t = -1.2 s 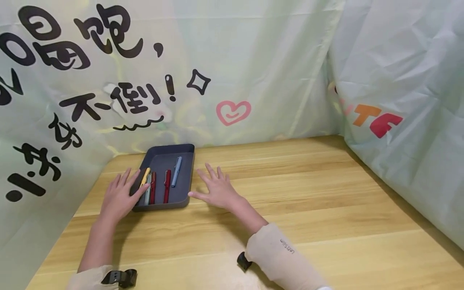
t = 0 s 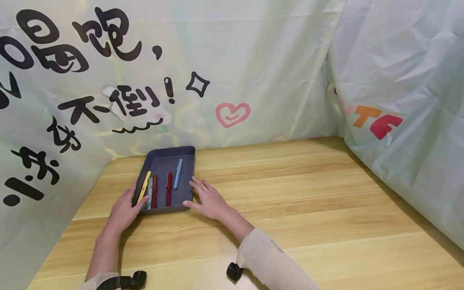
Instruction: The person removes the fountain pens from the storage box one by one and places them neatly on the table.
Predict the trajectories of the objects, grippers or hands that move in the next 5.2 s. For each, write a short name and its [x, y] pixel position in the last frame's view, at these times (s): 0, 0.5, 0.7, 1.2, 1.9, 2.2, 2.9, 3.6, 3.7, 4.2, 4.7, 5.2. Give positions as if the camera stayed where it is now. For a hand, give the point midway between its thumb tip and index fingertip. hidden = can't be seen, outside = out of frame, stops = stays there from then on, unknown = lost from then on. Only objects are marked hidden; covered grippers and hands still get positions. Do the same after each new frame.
dark gray storage tray: [166, 180] [171, 179] [173, 179] [180, 180] [189, 181] [193, 182] [201, 182] [210, 181] [211, 181] [216, 182] [222, 183] [222, 184]
left hand: [143, 189] [149, 191] [151, 191] [158, 191] unknown

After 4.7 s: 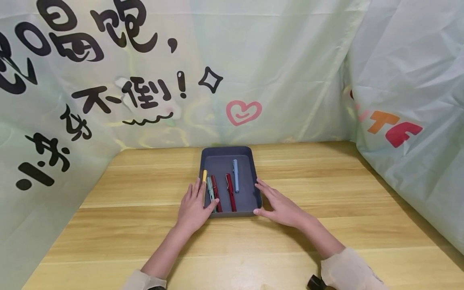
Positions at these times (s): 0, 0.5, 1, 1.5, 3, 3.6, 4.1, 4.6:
left hand: [214, 191] [208, 181] stops
right hand: [259, 197] [261, 199] [258, 193] [243, 174] [238, 179] [235, 180] [235, 179] [243, 177]

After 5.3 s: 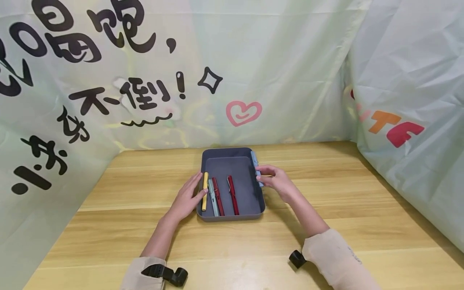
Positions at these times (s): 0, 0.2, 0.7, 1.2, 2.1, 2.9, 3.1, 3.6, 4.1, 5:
light blue fountain pen: [257, 168] [260, 169] [264, 172] [266, 175] stops
right hand: [260, 174] [264, 174] [269, 175] [270, 178] [270, 180] stops

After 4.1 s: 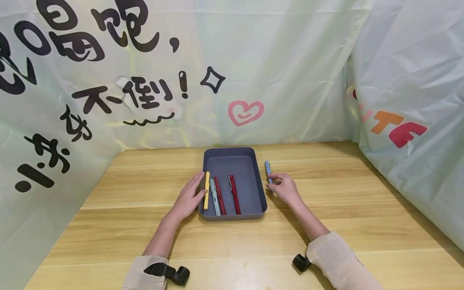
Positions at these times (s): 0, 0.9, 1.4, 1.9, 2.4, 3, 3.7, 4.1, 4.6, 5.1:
right hand: [272, 182] [273, 183] [272, 183] [273, 183] [272, 179] [256, 182] [238, 193] [236, 196] [235, 199] [235, 203]

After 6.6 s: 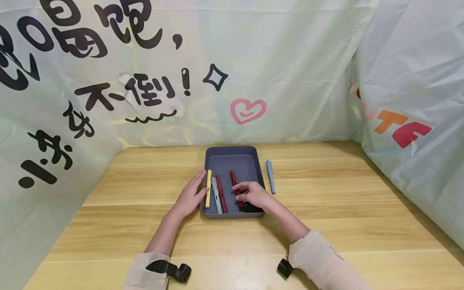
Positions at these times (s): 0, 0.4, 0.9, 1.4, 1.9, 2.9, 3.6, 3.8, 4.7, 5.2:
dark red fountain pen: [237, 191] [237, 188] [240, 183] [247, 179] [259, 174] [274, 171] [278, 174] stops
right hand: [238, 195] [237, 193] [241, 188] [249, 184] [261, 179] [276, 175] [280, 177] stops

